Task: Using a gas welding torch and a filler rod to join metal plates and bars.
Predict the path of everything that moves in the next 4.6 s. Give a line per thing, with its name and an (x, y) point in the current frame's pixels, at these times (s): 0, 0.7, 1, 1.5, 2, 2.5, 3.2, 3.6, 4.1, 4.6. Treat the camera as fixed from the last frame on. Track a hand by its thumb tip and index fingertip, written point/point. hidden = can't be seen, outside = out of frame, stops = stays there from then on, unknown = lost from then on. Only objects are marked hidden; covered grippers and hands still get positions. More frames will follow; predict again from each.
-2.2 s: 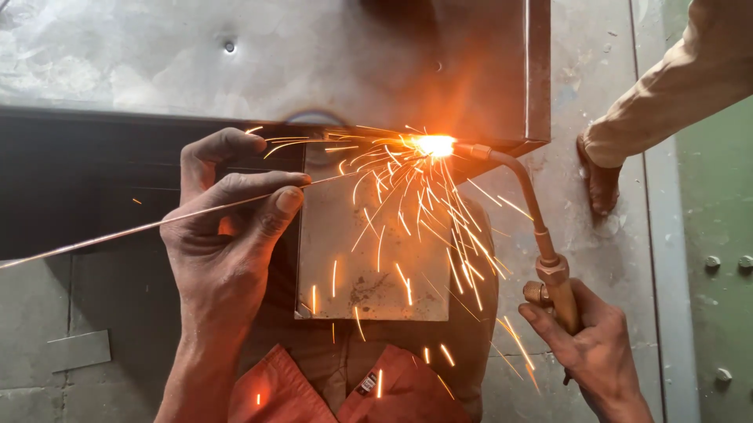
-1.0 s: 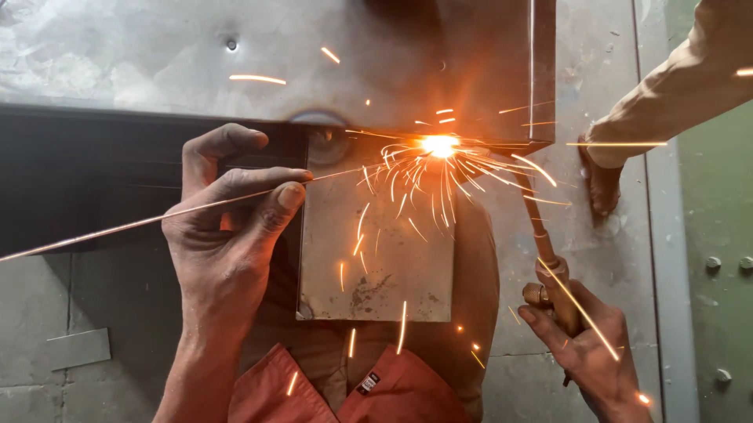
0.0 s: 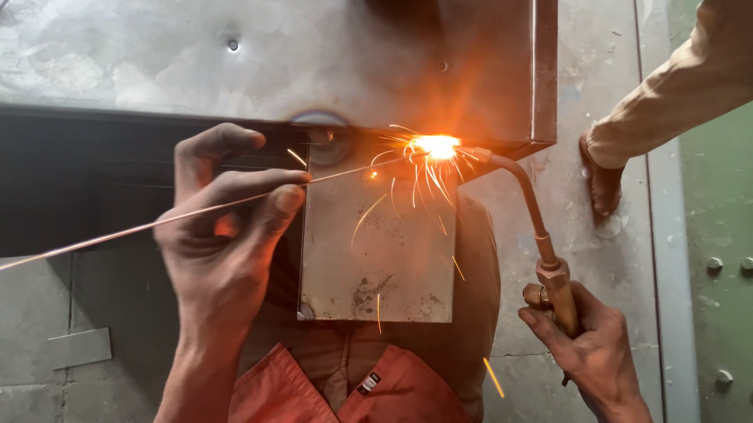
brass gas welding torch: (547, 251) (653, 280) (591, 283) (614, 244) (603, 223) (600, 224) (598, 223) (606, 227) (602, 229) (612, 230)
thin copper filler rod: (198, 213) (190, 212) (206, 202) (285, 148) (342, 133) (344, 119) (340, 126) (345, 127) (342, 131) (329, 132)
left hand: (298, 198)/(295, 184) (71, 220)/(91, 201) unknown
right hand: (526, 312)/(537, 298) (636, 329)/(636, 309) (574, 328)/(586, 297) (586, 307)/(602, 268) (578, 289)/(587, 273) (573, 288)/(581, 271) (569, 286)/(581, 264) (577, 288)/(593, 250) (578, 292)/(592, 275) (579, 291)/(597, 263)

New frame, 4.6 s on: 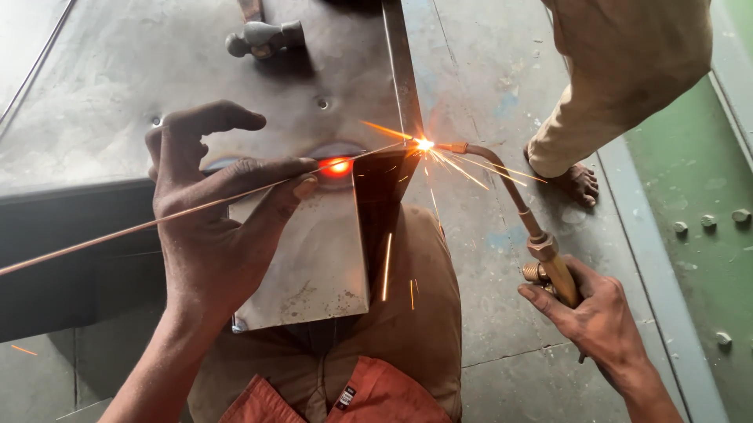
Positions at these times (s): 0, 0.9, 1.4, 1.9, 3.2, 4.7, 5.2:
right hand: (519, 291)/(534, 261) (518, 291)/(533, 263) (519, 291)/(534, 267) (517, 290)/(532, 267) (520, 292)/(533, 264) (522, 296)/(541, 280) (524, 295)/(547, 280)

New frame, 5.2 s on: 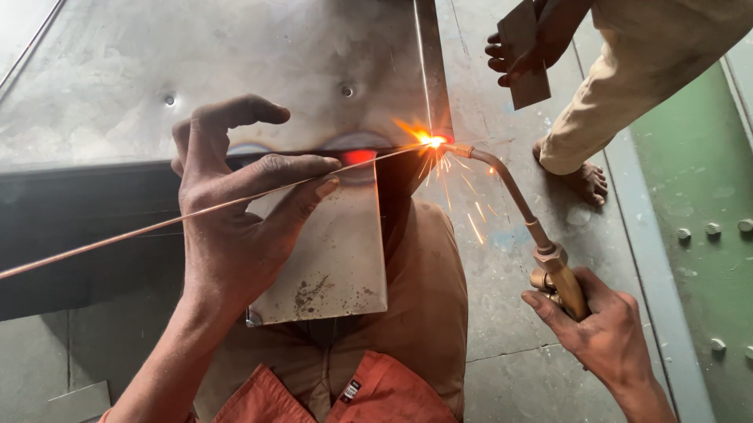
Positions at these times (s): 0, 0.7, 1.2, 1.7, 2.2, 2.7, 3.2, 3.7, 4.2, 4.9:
brass gas welding torch: (541, 237) (543, 237) (543, 239) (542, 240) (542, 240) (542, 240) (545, 241) (527, 315) (644, 248) (731, 191)
thin copper filler rod: (212, 209) (210, 213) (213, 212) (212, 212) (209, 212) (210, 205) (195, 172) outside (60, 350) (102, 356)
left hand: (333, 188)/(326, 161) (335, 189)/(329, 163) (335, 187)/(328, 160) (335, 186)/(328, 160) (335, 184)/(331, 161) (335, 182)/(328, 160) (267, 153)/(260, 140) outside (131, 284)/(152, 272) (175, 294)/(175, 288)
right hand: (525, 297)/(548, 283) (528, 296)/(553, 287) (530, 299)/(554, 287) (531, 297)/(558, 286) (531, 297)/(561, 290) (531, 299)/(561, 292) (535, 299)/(562, 288) (549, 347)/(547, 323) (656, 322)/(661, 295) outside

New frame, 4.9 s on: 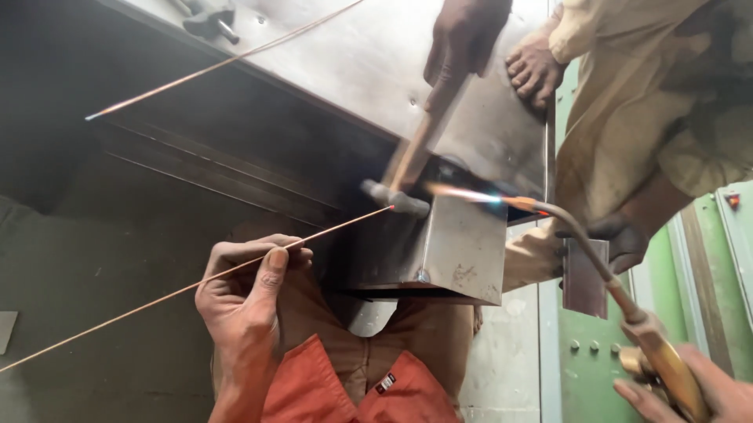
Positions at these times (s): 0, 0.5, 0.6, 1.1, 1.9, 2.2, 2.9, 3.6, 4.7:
brass gas welding torch: (626, 303) (572, 287) (569, 287) (566, 285) (565, 284) (562, 283) (567, 280) stops
thin copper filler rod: (200, 282) (228, 276) (233, 270) (263, 250) (269, 256) (265, 256) (256, 252) stops
left hand: (280, 250)/(277, 245) (348, 251)/(341, 236) (355, 249)/(349, 235) (358, 246)/(349, 234) (362, 250)/(354, 240) (360, 249)/(355, 240) (356, 243)/(349, 236) (354, 242)/(348, 233) (363, 245)/(355, 238)
right hand: (626, 375)/(642, 348) (601, 379)/(613, 348) (600, 378)/(613, 349) (599, 377)/(614, 352) (597, 374)/(610, 348) (595, 372)/(610, 346) (604, 370)/(610, 341) stops

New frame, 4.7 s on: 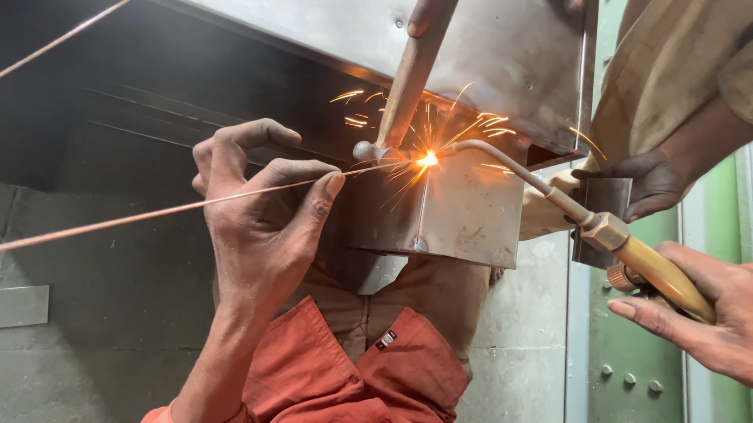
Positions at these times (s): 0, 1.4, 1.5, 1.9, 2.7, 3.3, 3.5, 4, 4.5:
thin copper filler rod: (206, 202) (195, 209) (195, 210) (199, 209) (199, 219) (201, 219) (201, 220) (199, 225) (182, 210)
left hand: (341, 184)/(330, 176) (339, 184)/(331, 176) (341, 184)/(331, 176) (341, 184)/(331, 176) (347, 183)/(339, 173) (347, 184)/(340, 173) (348, 183)/(341, 175) (349, 184)/(342, 173) (299, 182)/(292, 170)

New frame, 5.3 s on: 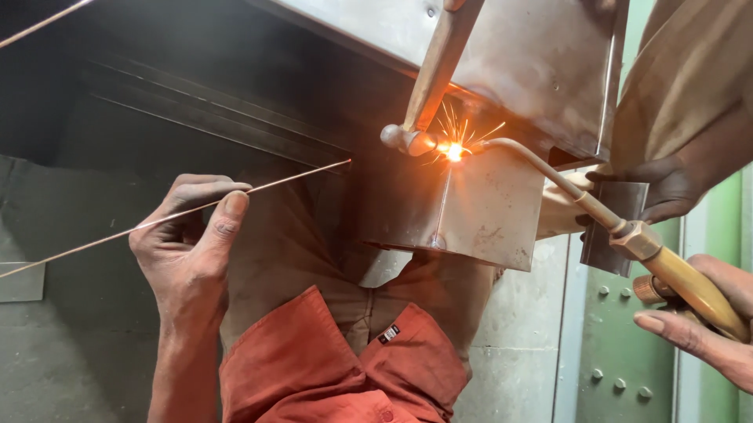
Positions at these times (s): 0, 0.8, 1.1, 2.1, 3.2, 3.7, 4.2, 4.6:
brass gas welding torch: (609, 220) (624, 209) (627, 212) (619, 195) (222, 192) (419, 235) (466, 275) (477, 295)
thin copper filler rod: (177, 215) (171, 222) (167, 225) outside hidden hidden hidden outside
left hand: (243, 197)/(239, 195) (244, 202)/(244, 196) (245, 203)/(244, 198) outside/(5, 299) unknown
right hand: (650, 320)/(657, 290) (659, 315)/(670, 282) (665, 316)/(676, 283) (631, 221)/(615, 201) (287, 255)/(275, 208) (448, 306)/(451, 250) (478, 330)/(497, 320) (480, 352)/(503, 326)

